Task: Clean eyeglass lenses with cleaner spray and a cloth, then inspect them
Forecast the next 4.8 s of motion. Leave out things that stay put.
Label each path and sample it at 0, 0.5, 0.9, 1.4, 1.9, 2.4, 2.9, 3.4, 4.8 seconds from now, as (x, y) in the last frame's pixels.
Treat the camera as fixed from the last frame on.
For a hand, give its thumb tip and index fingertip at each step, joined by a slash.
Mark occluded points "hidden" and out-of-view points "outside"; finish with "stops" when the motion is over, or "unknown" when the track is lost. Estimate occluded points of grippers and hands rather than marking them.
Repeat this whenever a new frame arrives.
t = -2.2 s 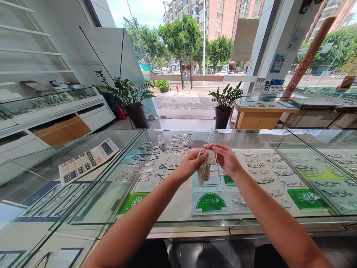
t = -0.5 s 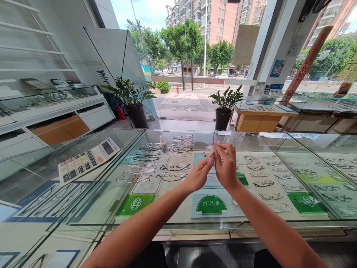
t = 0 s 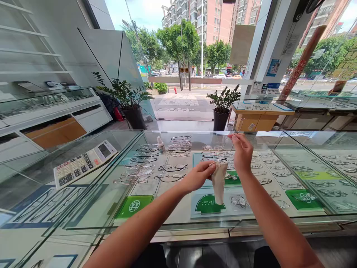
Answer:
thin metal-framed eyeglasses: (228, 136) (226, 137) (223, 140) (210, 151) (206, 148) (202, 146) (203, 145) stops
beige cleaning cloth: (219, 181) (220, 201) stops
left hand: (219, 164)/(218, 174) (227, 190)/(226, 189) (221, 174)/(219, 174) (209, 158)/(204, 141) (204, 151)/(194, 138) (198, 146)/(186, 138) (199, 147)/(186, 137) (198, 147)/(186, 137) (200, 147)/(189, 137)
right hand: (234, 136)/(228, 137) (228, 138)/(224, 140) (227, 142)/(223, 147) (216, 154)/(215, 162) (214, 152)/(214, 142) (209, 151)/(217, 140) (210, 151)/(216, 140) (209, 151)/(216, 140) (213, 149)/(218, 137)

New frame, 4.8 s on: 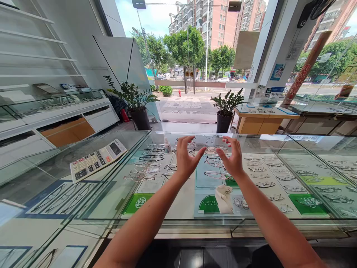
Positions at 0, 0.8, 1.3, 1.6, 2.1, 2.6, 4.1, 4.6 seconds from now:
thin metal-framed eyeglasses: (210, 144) (210, 142) (210, 119) (216, 98) (218, 105) stops
left hand: (205, 148)/(195, 138) (204, 147)/(194, 137) (203, 130)/(189, 114) (208, 109)/(193, 92) (208, 115)/(197, 100) (207, 116)/(196, 100) (210, 117)/(194, 105) (207, 116)/(194, 107)
right hand: (217, 149)/(222, 139) (217, 148)/(223, 135) (223, 131)/(229, 115) (231, 112)/(239, 91) (232, 115)/(237, 99) (229, 116)/(233, 103) (233, 116)/(239, 101) (232, 116)/(239, 100)

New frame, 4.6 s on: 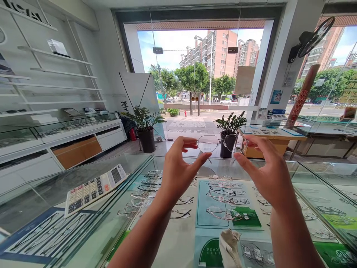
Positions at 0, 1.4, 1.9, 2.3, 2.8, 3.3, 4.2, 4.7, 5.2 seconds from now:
left hand: (211, 153)/(198, 142) (210, 153)/(196, 142) (210, 151)/(197, 140) (210, 151)/(196, 141) (210, 152)/(196, 142) (209, 151)/(195, 139) (207, 147)/(189, 134) stops
right hand: (236, 154)/(242, 138) (234, 154)/(238, 138) (235, 152)/(240, 136) (234, 152)/(240, 137) (232, 153)/(237, 137) (233, 152)/(239, 137) (232, 150)/(236, 132) (243, 143)/(239, 135) (243, 143)/(239, 137)

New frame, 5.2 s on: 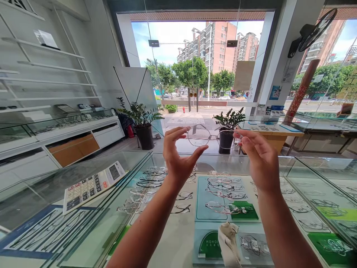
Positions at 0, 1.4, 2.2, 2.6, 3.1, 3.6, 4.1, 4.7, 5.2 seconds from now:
thin metal-framed eyeglasses: (214, 136) (215, 136) (218, 146) (219, 150) (219, 145) (211, 146) (186, 171) (186, 180) (185, 179)
left hand: (207, 147)/(187, 130) (208, 146)/(191, 129) (217, 156)/(208, 136) (217, 159)/(207, 138) (217, 152)/(217, 156) (209, 150)/(208, 152) (183, 172)/(185, 173) (184, 185)/(184, 185) (183, 184)/(185, 184)
right hand: (242, 138)/(237, 132) (245, 139)/(238, 133) (227, 147)/(226, 150) (225, 150)/(221, 152) (223, 146)/(220, 148) (218, 155)/(214, 155) (232, 166)/(240, 181) (227, 173)/(240, 184) (229, 170)/(243, 184)

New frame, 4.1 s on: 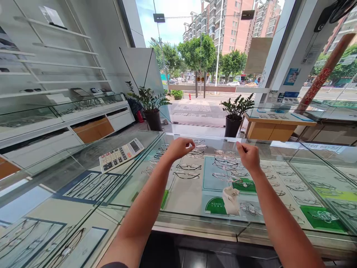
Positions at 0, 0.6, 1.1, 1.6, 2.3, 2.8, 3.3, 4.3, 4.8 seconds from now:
thin metal-framed eyeglasses: (195, 147) (194, 156) (194, 155) (194, 153) (212, 153) (214, 155) stops
left hand: (193, 147)/(194, 148) (193, 159)/(193, 160) (192, 159)/(193, 159) (192, 156)/(193, 156) (211, 153)/(208, 156) (213, 156)/(211, 157) (216, 158)/(213, 158) stops
right hand: (237, 142)/(243, 155) (232, 149)/(243, 159) (234, 147)/(246, 159) (233, 148)/(242, 160) (225, 150)/(236, 162) (215, 158)/(217, 160) (217, 156)/(218, 159) (220, 154)/(220, 157) (222, 154)/(223, 158)

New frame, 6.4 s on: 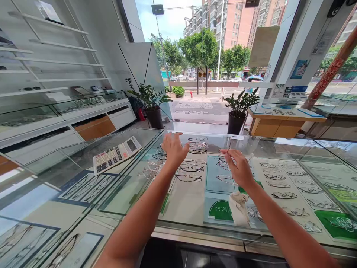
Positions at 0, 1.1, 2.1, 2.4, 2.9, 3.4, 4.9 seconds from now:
thin metal-framed eyeglasses: (226, 150) (238, 144) (225, 151) (225, 151) (221, 158) (221, 158) (231, 152)
small spray bottle: hidden (184, 137) (201, 152) (201, 150) (207, 152) (207, 152) (183, 137)
left hand: (188, 142)/(183, 134) (188, 137)/(186, 130) (195, 139)/(201, 153) (197, 139)/(203, 152) (210, 148)/(209, 155) (210, 147)/(210, 155) (187, 140)/(187, 137)
right hand: (226, 154)/(220, 152) (237, 147)/(230, 146) (224, 157)/(217, 161) (224, 156)/(217, 161) (220, 161)/(212, 165) (220, 162)/(212, 165) (232, 150)/(223, 152)

